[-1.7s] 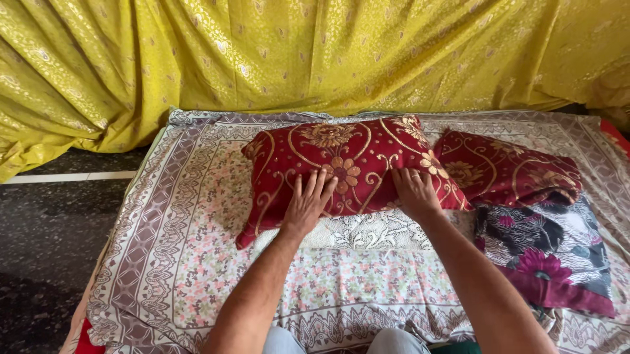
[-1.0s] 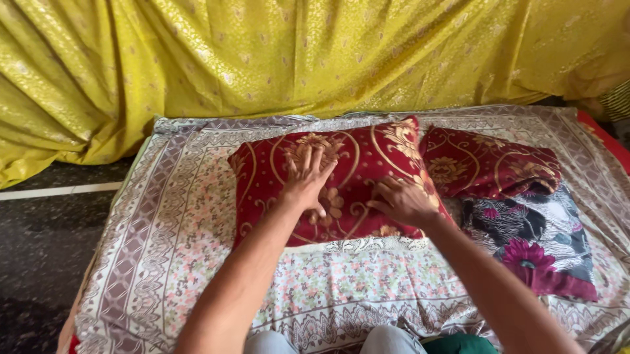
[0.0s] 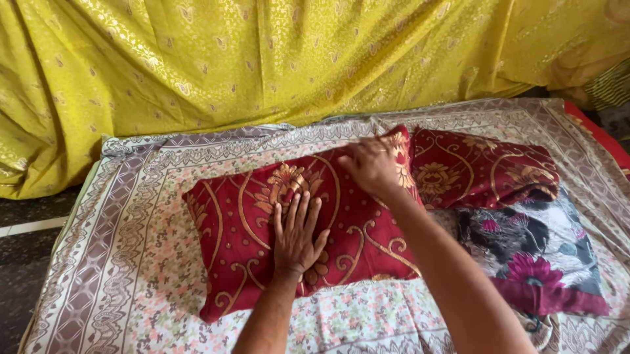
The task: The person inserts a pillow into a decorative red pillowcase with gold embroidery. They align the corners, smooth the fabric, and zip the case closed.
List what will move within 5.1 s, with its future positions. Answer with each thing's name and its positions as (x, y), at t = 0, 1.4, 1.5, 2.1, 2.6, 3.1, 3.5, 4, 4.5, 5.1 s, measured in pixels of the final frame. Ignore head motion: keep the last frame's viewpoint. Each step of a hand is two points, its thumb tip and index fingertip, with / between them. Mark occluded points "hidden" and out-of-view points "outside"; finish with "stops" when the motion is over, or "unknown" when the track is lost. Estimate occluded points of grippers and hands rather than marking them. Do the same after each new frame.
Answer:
left hand: (328, 229)/(316, 198) (331, 230)/(320, 198) (331, 231)/(320, 199) (327, 227)/(320, 197) (334, 226)/(327, 194) (243, 205)/(226, 187) (198, 239)/(216, 246) (185, 224)/(184, 232) (326, 244)/(315, 220) (249, 224)/(220, 201)
right hand: (341, 160)/(350, 146) (324, 182)/(330, 156) (328, 179)/(337, 155) (334, 232)/(351, 183) (344, 281)/(354, 199) (343, 277)/(352, 200) (338, 277)/(348, 200) stops

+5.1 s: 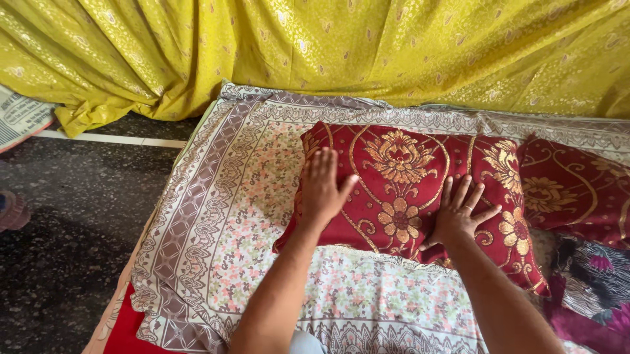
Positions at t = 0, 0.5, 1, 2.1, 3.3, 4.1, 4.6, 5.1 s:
left hand: (355, 177)/(331, 150) (376, 181)/(361, 159) (422, 212)/(412, 177) (371, 238)/(371, 161) (352, 206)/(373, 164) (356, 217)/(372, 162) (372, 234)/(371, 160) (374, 230)/(371, 157)
right hand: (420, 251)/(452, 180) (419, 251)/(449, 179) (419, 251)/(452, 181) (412, 250)/(444, 181) (444, 193)/(459, 168) (458, 145)/(478, 129) (418, 211)/(429, 183) (487, 204)/(514, 184)

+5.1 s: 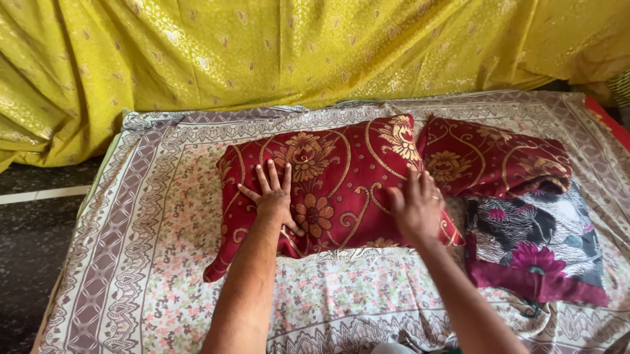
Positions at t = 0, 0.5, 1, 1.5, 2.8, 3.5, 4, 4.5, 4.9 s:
left hand: (302, 235)/(286, 164) (298, 237)/(284, 166) (298, 235)/(285, 166) (300, 238)/(288, 167) (324, 202)/(311, 169) (267, 206)/(246, 178) (228, 199)/(224, 207) (315, 205)/(301, 182) (325, 187)/(307, 155)
right hand: (392, 188)/(410, 165) (322, 156)/(330, 134) (390, 132)/(407, 124) (426, 199)/(425, 189) (363, 171)/(377, 152) (364, 175)/(374, 157) stops

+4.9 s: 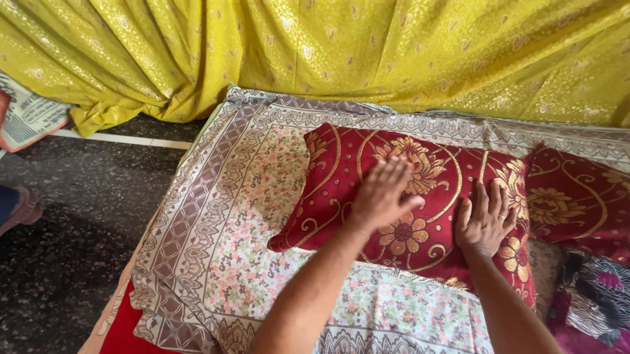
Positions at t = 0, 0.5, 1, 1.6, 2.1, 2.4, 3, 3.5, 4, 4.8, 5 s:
red pillow with gold floral embroidery: (409, 200) (407, 201) (409, 202) (412, 202) (412, 204) (412, 200) (414, 200) (424, 189) (429, 206) (422, 202) (409, 200)
left hand: (422, 200)/(408, 161) (355, 163)/(332, 144) (347, 163)/(330, 145) (403, 211)/(401, 169) (414, 213)/(413, 177) (413, 207)/(414, 174) (414, 209)/(413, 174) (349, 221)/(371, 197) (352, 192)/(375, 142) (369, 224)/(387, 140) (368, 223)/(388, 142)
right hand: (465, 199)/(480, 180) (464, 199)/(478, 181) (464, 199)/(478, 181) (465, 199)/(480, 180) (450, 199)/(465, 179) (441, 205)/(452, 180) (418, 243)/(431, 203) (441, 236)/(444, 200) (495, 204)/(484, 161) (495, 205)/(520, 150) (568, 194)/(606, 151)

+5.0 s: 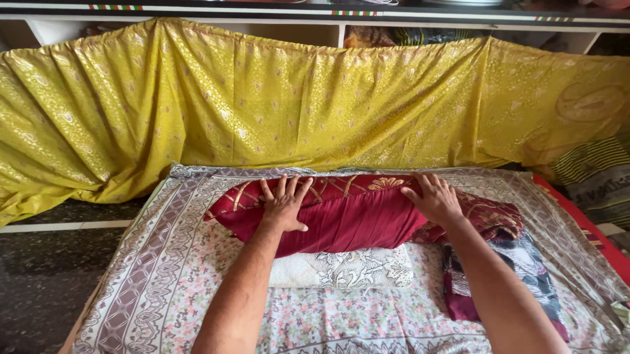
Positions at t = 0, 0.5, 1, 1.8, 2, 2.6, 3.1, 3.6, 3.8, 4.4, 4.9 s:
red pillow with gold floral embroidery: (327, 211) (331, 211) (339, 212) (330, 207) (333, 207) (337, 213) (328, 214) (331, 217) (330, 219) (328, 198) (354, 171)
left hand: (305, 233)/(309, 178) (304, 233)/(304, 179) (309, 235)/(306, 181) (225, 175)/(223, 179) (233, 164)/(223, 153) (340, 239)/(332, 182) (336, 253)/(321, 197) (335, 258)/(321, 202) (334, 260)/(321, 204) (311, 210)/(307, 185) (327, 206)/(299, 190)
right hand: (400, 191)/(413, 169) (412, 218)/(424, 173) (371, 231)/(374, 175) (372, 229)/(381, 176) (371, 228)/(382, 175) (366, 232)/(378, 176) (342, 245)/(340, 187) (388, 240)/(385, 181) (390, 243)/(384, 185) (412, 166)/(403, 153) (337, 127)/(311, 122)

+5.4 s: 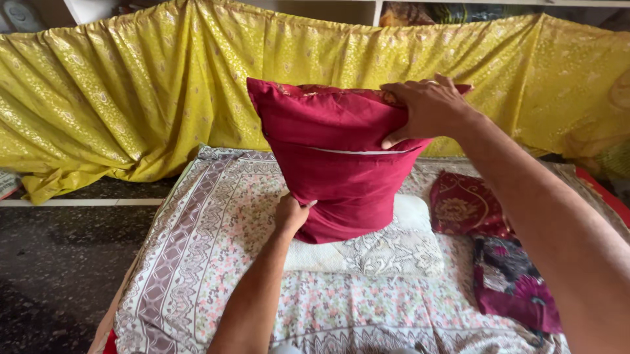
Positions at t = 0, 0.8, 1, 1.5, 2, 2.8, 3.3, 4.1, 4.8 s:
red pillow with gold floral embroidery: (343, 165) (356, 156) (361, 168) (370, 160) (365, 174) (368, 123) (377, 115) (367, 128) (359, 127)
left hand: (317, 201)/(304, 197) (315, 205)/(297, 186) (335, 146)/(318, 121) (344, 152)/(331, 65) (333, 138)/(327, 87) (334, 76)/(292, 14) (344, 110)/(333, 101) (324, 123)/(311, 109) (318, 125)/(291, 112)
right hand: (381, 151)/(384, 86) (401, 99)/(403, 90) (395, 110)/(395, 92) (376, 138)/(384, 81) (405, 137)/(403, 104) (400, 98)/(410, 54) (377, 107)/(383, 59) (409, 132)/(426, 91) (425, 110)/(430, 96)

